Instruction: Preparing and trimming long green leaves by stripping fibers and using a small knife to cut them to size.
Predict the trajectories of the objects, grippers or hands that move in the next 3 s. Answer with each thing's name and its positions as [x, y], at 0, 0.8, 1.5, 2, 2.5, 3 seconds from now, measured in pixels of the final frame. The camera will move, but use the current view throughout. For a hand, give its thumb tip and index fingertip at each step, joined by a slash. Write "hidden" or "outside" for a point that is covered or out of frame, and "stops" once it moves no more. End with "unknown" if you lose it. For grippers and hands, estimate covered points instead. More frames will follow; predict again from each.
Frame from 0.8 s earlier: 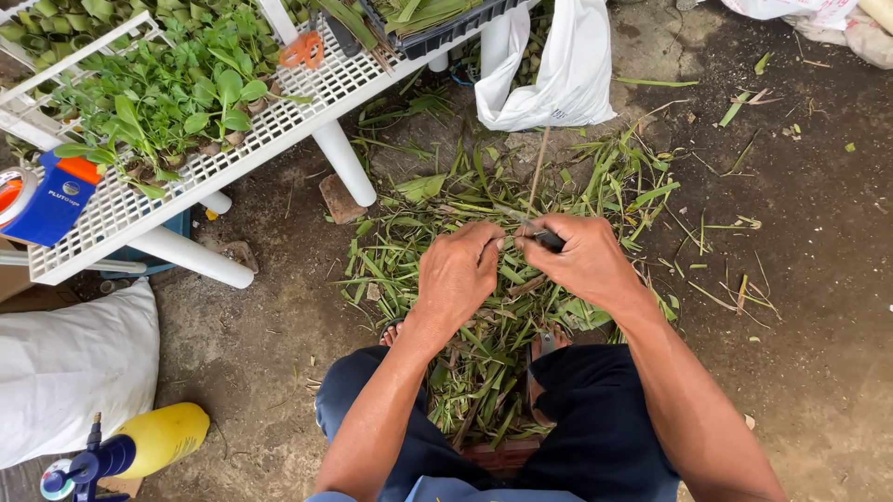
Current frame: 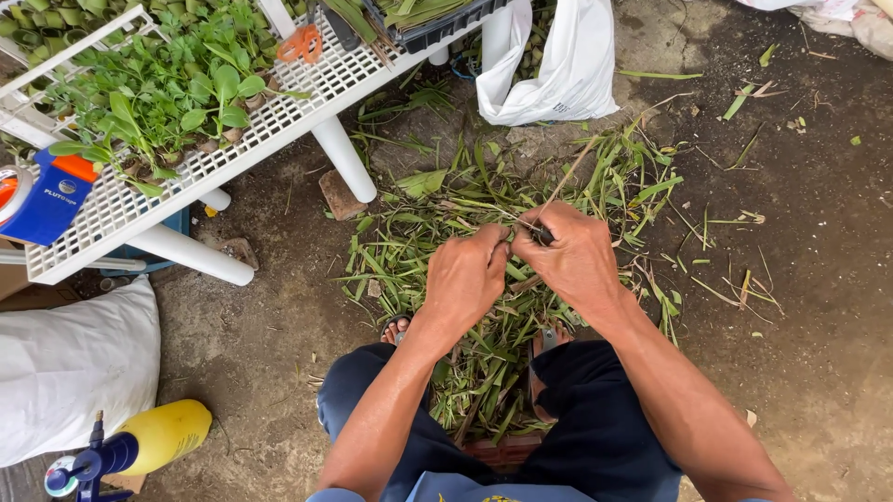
small black-handled knife: [537, 233] [535, 234] [537, 232] [524, 233] [545, 281] [557, 247]
thin tan leaf midrib stick: [565, 180] [545, 174] [524, 219] [503, 207] [434, 170] hidden
left hand: [498, 250]/[507, 242] [485, 260]/[497, 259] [329, 64]/[328, 61] [433, 104]/[446, 98] [431, 170]/[439, 155] [512, 269]/[523, 260]
right hand: [515, 228]/[518, 228] [517, 229]/[523, 244] [515, 254]/[536, 272] [508, 255]/[522, 270] [514, 309]/[502, 257] [568, 285]/[541, 268]

